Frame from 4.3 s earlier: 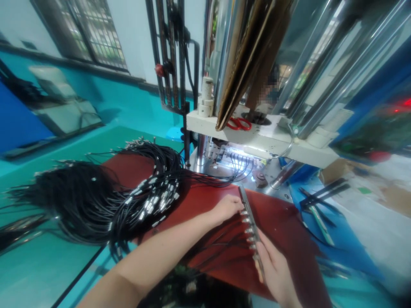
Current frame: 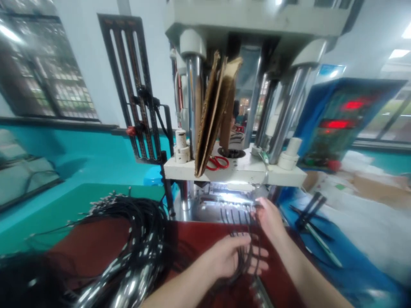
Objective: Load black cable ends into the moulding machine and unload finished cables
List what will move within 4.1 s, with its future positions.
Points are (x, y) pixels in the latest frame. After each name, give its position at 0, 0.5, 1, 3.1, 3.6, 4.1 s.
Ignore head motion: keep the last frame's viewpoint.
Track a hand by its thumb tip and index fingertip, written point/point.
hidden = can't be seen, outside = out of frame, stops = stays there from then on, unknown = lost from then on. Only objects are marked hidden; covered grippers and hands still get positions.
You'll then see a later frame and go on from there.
metal cable holder bar: (263, 293) (263, 293) (263, 293) (263, 293) (263, 293) (242, 297)
metal cable holder bar: (230, 201) (263, 219) (284, 255) hidden hidden (272, 252)
bunch of black cables: (234, 269) outside (240, 295) hidden outside outside
left hand: (252, 239)/(261, 242) outside (265, 258)/(264, 269) unknown
right hand: (259, 197)/(257, 200) (297, 224)/(294, 226) (320, 273)/(315, 267) unknown

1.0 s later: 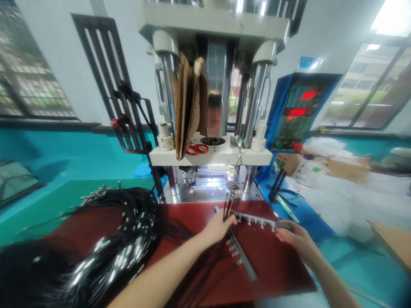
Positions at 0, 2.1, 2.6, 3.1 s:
metal cable holder bar: (240, 252) (240, 252) (240, 252) (226, 229)
metal cable holder bar: (257, 221) hidden hidden (248, 220)
bunch of black cables: (215, 244) hidden outside outside
bunch of black cables: (209, 274) (209, 274) (209, 274) (203, 291)

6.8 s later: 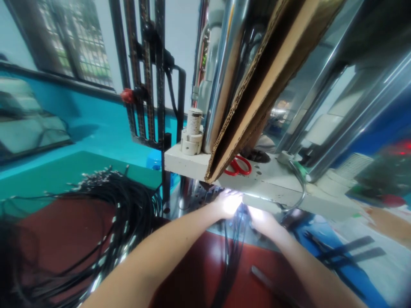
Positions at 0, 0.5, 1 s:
left hand: (236, 209)/(244, 201) (235, 211)/(243, 200) (233, 204)/(243, 190)
right hand: (254, 212)/(243, 204) (253, 214)/(243, 205) (258, 208)/(251, 200)

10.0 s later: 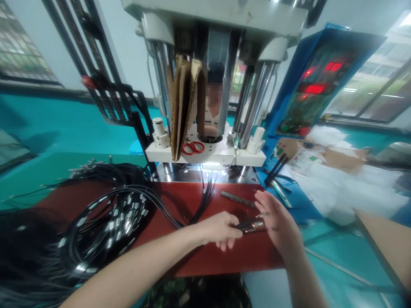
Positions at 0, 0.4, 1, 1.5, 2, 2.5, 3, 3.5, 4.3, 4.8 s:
metal cable holder bar: (245, 202) (245, 202) (245, 202) (245, 202) (248, 204) (260, 215) (254, 212) (259, 211) (257, 211) (253, 210)
left hand: (241, 236)/(238, 237) (254, 230)/(255, 231) (261, 224)/(262, 232) (256, 222)/(259, 228) (250, 216)/(246, 216) (253, 229)/(248, 233) (252, 234)/(254, 243) (251, 224)/(247, 228) (248, 213)/(244, 217) (252, 219)/(248, 223)
right hand: (274, 206)/(266, 195) (262, 207)/(251, 201) (249, 201)/(240, 197) (249, 199)/(243, 194) (270, 216)/(262, 205) (262, 224)/(258, 228) (260, 221)/(252, 216) (263, 222)/(258, 214) (261, 222)/(256, 214) (259, 222)/(254, 214)

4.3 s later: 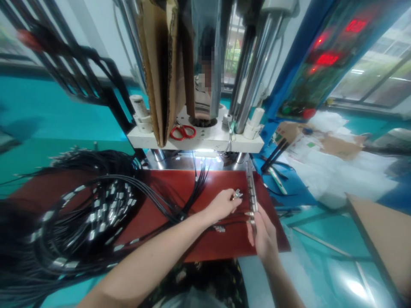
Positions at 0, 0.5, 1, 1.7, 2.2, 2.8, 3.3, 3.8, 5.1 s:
metal cable holder bar: (252, 198) (248, 198) (250, 199) (246, 196) (247, 197) (245, 199) (242, 197) (244, 197) (240, 196)
bunch of black cables: (118, 178) (116, 178) (114, 177) (114, 177) (112, 176) (111, 176) (112, 175) (109, 175) (108, 175)
left hand: (242, 201)/(238, 205) (247, 207)/(242, 211) (241, 194)/(238, 196) (241, 205)/(239, 209) (236, 181)/(231, 183) (241, 197)/(238, 200) (238, 196)/(237, 201) (230, 182)/(229, 185) (231, 183)/(227, 187)

